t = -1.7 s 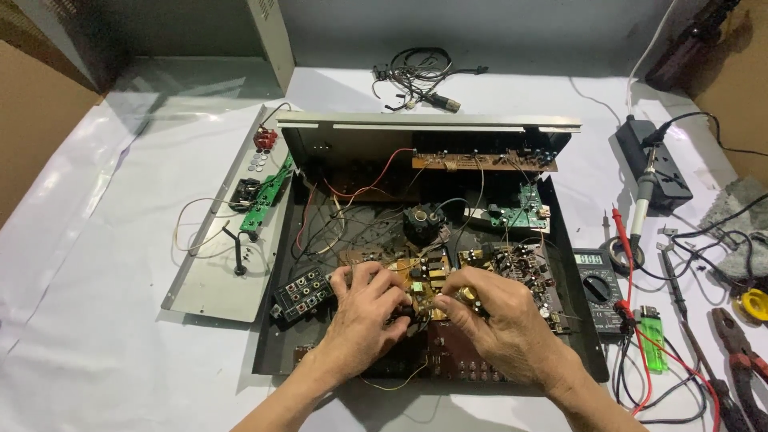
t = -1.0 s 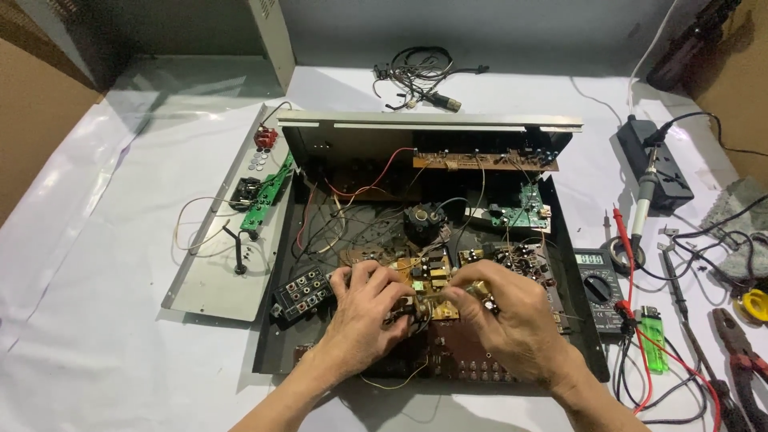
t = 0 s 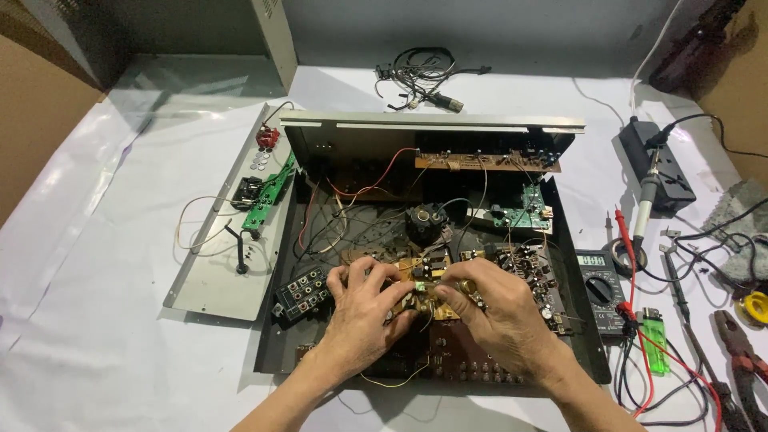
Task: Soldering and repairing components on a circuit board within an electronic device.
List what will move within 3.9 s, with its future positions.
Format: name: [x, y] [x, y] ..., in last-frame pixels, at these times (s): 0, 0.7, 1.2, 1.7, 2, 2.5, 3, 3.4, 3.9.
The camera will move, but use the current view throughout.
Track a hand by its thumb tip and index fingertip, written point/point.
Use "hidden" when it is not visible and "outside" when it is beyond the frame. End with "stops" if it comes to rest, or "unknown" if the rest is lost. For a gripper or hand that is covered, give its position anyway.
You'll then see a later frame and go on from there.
left hand: [404, 313]/[411, 286] [413, 315]/[410, 301] stops

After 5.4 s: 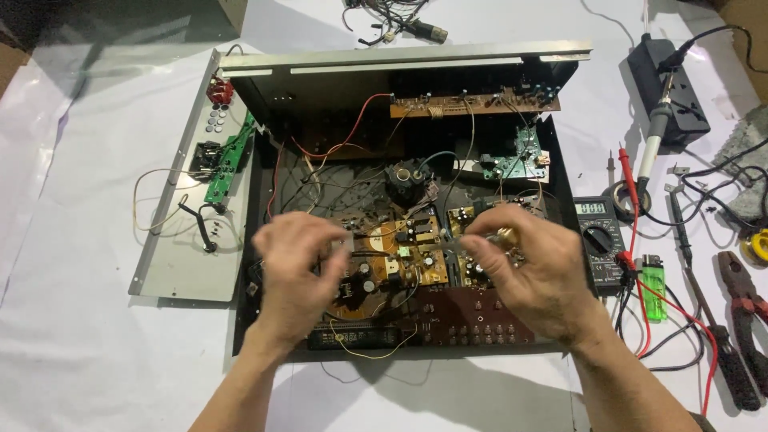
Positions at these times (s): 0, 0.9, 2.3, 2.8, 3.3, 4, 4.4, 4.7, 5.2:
small screwdriver with gold-capped handle: [490, 240] [452, 265] stops
left hand: [348, 246]/[345, 237] [393, 289]/[391, 271] [395, 294]/[389, 272] [393, 293]/[387, 273] [393, 291]/[388, 272] stops
right hand: [471, 243]/[469, 238] [430, 274]/[436, 268] [438, 267]/[441, 259] [436, 267]/[440, 264] stops

